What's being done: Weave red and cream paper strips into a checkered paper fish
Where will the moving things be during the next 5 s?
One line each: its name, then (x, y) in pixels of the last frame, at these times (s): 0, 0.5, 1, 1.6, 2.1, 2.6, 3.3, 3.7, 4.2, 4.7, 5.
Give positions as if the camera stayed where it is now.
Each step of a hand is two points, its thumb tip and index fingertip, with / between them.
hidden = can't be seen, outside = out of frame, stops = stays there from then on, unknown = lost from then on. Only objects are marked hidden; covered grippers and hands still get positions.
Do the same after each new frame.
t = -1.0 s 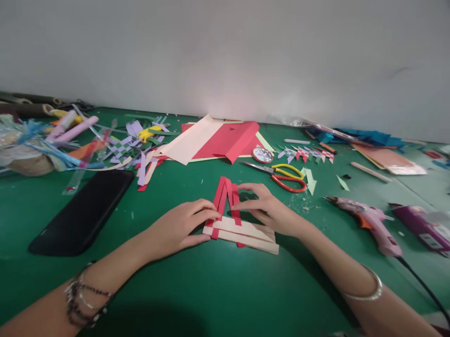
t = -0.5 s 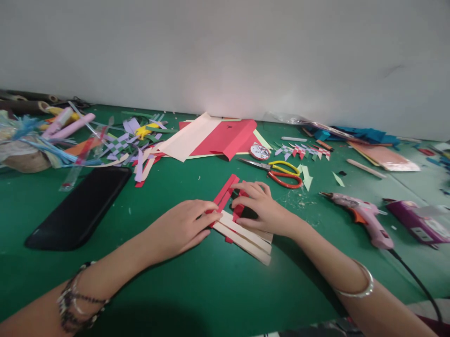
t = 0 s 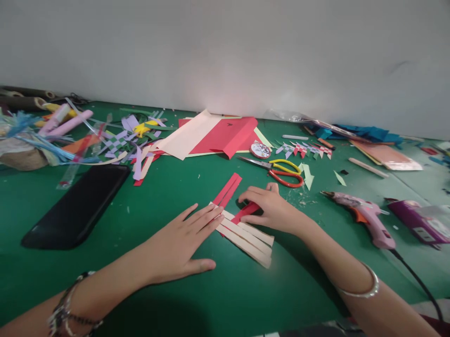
red and cream woven paper strips: (232, 222) (234, 227) (233, 229) stops
right hand: (239, 218)/(240, 207) (239, 216)/(248, 221) (238, 227)/(247, 229) (236, 225)/(244, 231) (237, 219)/(244, 225) (237, 216)/(244, 223) (236, 215)/(243, 220) (237, 213)/(244, 218) (237, 213)/(220, 209) (232, 217)/(219, 217) (233, 217)/(219, 220)

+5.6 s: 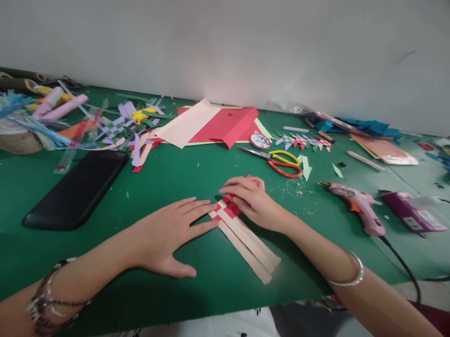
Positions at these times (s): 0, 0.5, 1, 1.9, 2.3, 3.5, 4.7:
right hand: (237, 197)/(220, 196) (240, 207)/(234, 211) (237, 217)/(231, 212) (237, 215)/(232, 212) (238, 216)/(231, 213) (257, 211)/(255, 223) (249, 237)/(230, 228)

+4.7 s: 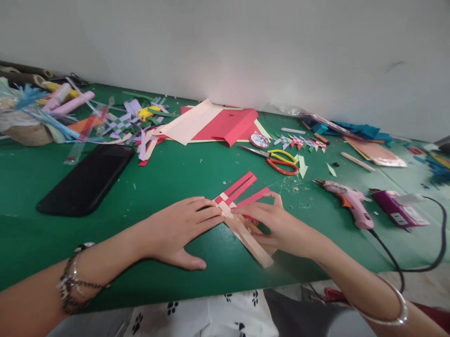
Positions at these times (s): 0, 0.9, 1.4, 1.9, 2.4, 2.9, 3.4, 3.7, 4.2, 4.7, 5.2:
left hand: (207, 270)/(226, 221) (208, 267)/(226, 222) (227, 252)/(240, 217) (228, 246)/(230, 215) (227, 240)/(226, 216) (226, 238)/(227, 211) (225, 237)/(224, 216) (225, 237)/(225, 218) (224, 237)/(225, 219) (224, 236)/(225, 219) (219, 229)/(227, 214)
right hand: (249, 227)/(231, 218) (240, 199)/(242, 212) (233, 202)/(231, 211) (231, 202)/(231, 210) (225, 201)/(227, 210) (224, 200)/(222, 208) (234, 189)/(233, 189) (239, 203)/(241, 199) (242, 227)/(232, 211) (239, 220)/(233, 221) (228, 229)/(240, 241)

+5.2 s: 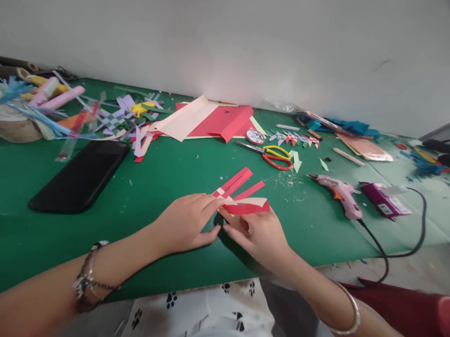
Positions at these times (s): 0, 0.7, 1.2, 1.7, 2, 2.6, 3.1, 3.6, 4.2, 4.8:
left hand: (217, 222)/(224, 207) (214, 222)/(223, 208) (215, 222)/(223, 209) (213, 222)/(221, 210) (211, 222)/(219, 213) (206, 227)/(222, 210) (206, 232)/(221, 211) (206, 246)/(222, 219) (230, 201)/(229, 205) (214, 213)/(218, 219)
right hand: (226, 222)/(237, 233) (236, 227)/(228, 223) (222, 220)/(226, 232) (238, 196)/(241, 201) (237, 194)/(238, 197) (241, 189)/(242, 192) (241, 189)/(245, 195) (240, 189)/(246, 195) (238, 196)/(238, 201) (242, 217)/(237, 214)

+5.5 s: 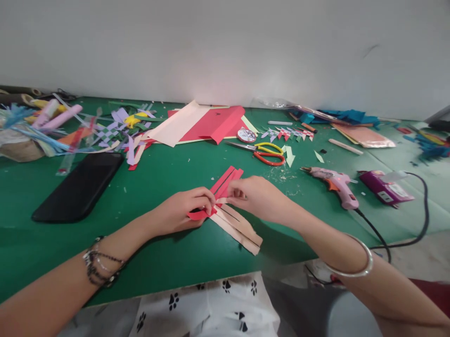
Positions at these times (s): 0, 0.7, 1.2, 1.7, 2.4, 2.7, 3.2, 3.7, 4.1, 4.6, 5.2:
left hand: (205, 215)/(208, 220) (208, 212)/(213, 216) (210, 213)/(213, 218) (215, 216)/(220, 211) (214, 212)/(214, 212) (215, 212)/(214, 213) (216, 210)/(214, 214) (213, 211)/(217, 213) (213, 210)/(221, 215) (207, 208)/(217, 214) (206, 212)/(214, 215)
right hand: (228, 199)/(234, 204) (213, 192)/(203, 193) (248, 228)/(239, 211) (226, 226)/(221, 235) (245, 201)/(238, 199) (239, 180)/(234, 165) (226, 186)/(225, 183) (226, 196)/(226, 202) (231, 203)/(218, 212) (234, 215)/(229, 220) (225, 192)/(225, 197)

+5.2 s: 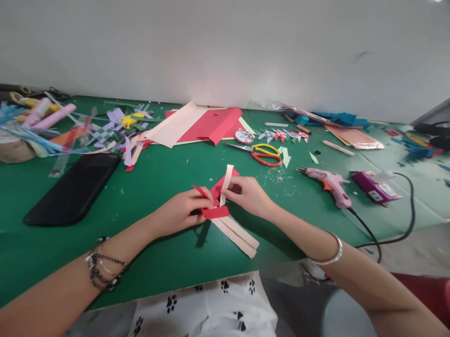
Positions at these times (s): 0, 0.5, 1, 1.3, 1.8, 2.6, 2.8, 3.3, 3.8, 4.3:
right hand: (223, 193)/(223, 198) (221, 190)/(226, 195) (212, 188)/(217, 193) (213, 190)/(220, 186) (211, 205)/(218, 203) (224, 201)/(225, 208) (227, 203)/(232, 211) (230, 203)/(236, 209) (225, 196)/(234, 202) (219, 206)/(220, 191)

